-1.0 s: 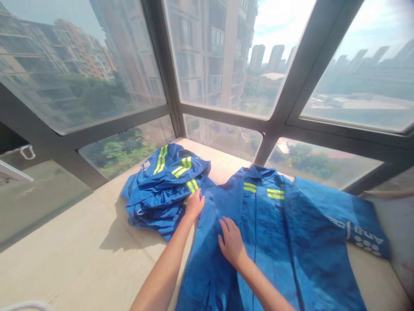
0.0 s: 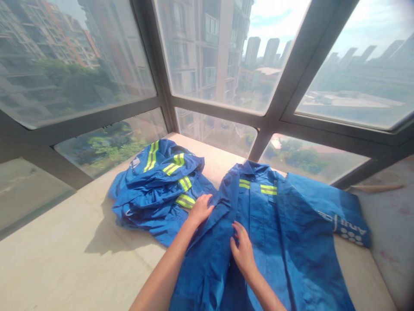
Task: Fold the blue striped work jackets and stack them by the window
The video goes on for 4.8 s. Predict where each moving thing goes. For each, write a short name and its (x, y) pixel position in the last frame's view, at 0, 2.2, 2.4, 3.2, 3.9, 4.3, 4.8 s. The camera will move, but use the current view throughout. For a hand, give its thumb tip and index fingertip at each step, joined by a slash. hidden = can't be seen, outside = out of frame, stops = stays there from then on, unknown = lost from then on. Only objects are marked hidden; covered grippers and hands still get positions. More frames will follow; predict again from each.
blue work jacket with reflective stripes: (259, 242) (256, 247) (255, 249) (259, 259) (254, 260) (258, 267) (251, 258)
left hand: (211, 206)/(214, 196) (198, 211)/(195, 207) (186, 259)/(185, 255) (180, 292)/(179, 272) (185, 288)/(179, 275) (195, 289)/(190, 268) outside

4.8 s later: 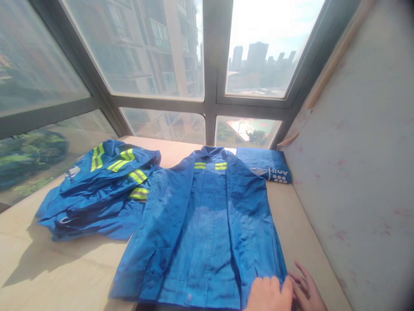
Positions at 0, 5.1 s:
blue work jacket with reflective stripes: (210, 225) (199, 213)
left hand: outside/(288, 277) (225, 252)/(227, 251)
right hand: (292, 274)/(294, 262) (230, 165)/(228, 166)

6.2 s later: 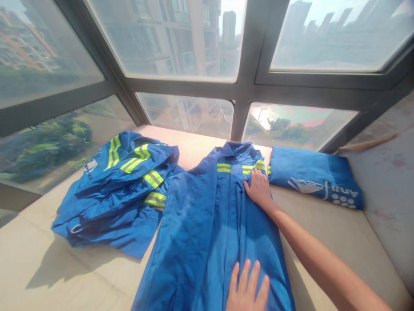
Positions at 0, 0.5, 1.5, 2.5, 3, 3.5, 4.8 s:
blue work jacket with reflective stripes: (226, 229) (231, 240) (229, 255) (223, 253) (240, 250) (242, 250) (239, 228)
left hand: (270, 301)/(267, 281) (186, 298)/(187, 277) outside/(156, 303) outside outside outside unknown
right hand: (245, 182)/(252, 172) (246, 181)/(246, 173) outside (190, 178)/(188, 173) (225, 182)/(226, 174) (229, 181)/(225, 172) (211, 176)/(213, 169)

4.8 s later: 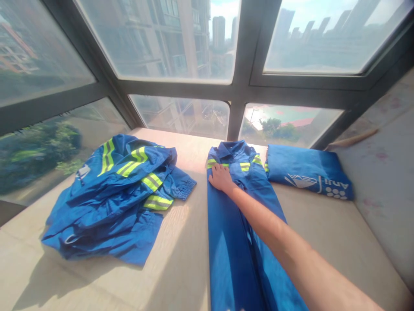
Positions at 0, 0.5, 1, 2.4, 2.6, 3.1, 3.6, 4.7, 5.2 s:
blue work jacket with reflective stripes: (241, 226) (238, 223) (248, 237) (254, 244) (252, 242) (252, 243) (254, 251) (263, 268) (253, 240)
right hand: (210, 176)/(212, 169) (210, 170)/(211, 161) (239, 190)/(233, 180) outside/(268, 286) outside outside outside outside (272, 203)/(264, 198)

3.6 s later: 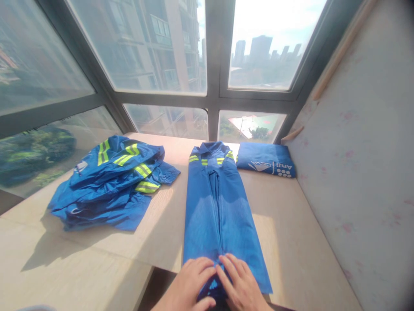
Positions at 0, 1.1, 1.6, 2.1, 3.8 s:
blue work jacket with reflective stripes: (218, 212) (217, 211) (217, 202) (218, 202) (211, 200)
left hand: (207, 296)/(218, 275) (220, 232)/(225, 222) (194, 203)/(195, 201) (198, 201)/(195, 196) (248, 219)/(248, 203)
right hand: (225, 284)/(215, 269) (222, 241)/(215, 239) (226, 173)/(225, 174) unknown

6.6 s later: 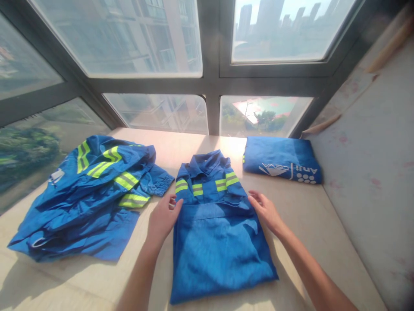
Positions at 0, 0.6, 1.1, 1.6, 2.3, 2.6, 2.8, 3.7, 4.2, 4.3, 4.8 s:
blue work jacket with reflective stripes: (217, 225) (217, 225) (215, 220) (215, 222) (226, 251) (221, 244) stops
left hand: (183, 198)/(180, 197) (190, 222)/(191, 214) (186, 209)/(185, 206) (185, 220)/(198, 210) (199, 222)/(204, 220) (202, 174)/(203, 172) (203, 170)/(202, 168) (199, 169)/(201, 169) (198, 176)/(201, 172) (196, 178)/(199, 173) (184, 187)/(187, 181)
right hand: (249, 196)/(247, 192) (242, 204)/(243, 206) (236, 190)/(237, 189) (239, 203)/(232, 204) (244, 201)/(242, 206) (222, 168)/(225, 165) (221, 166)/(225, 163) (236, 171)/(236, 173) (237, 168)/(235, 170) (237, 169)/(235, 171) (243, 184)/(238, 180)

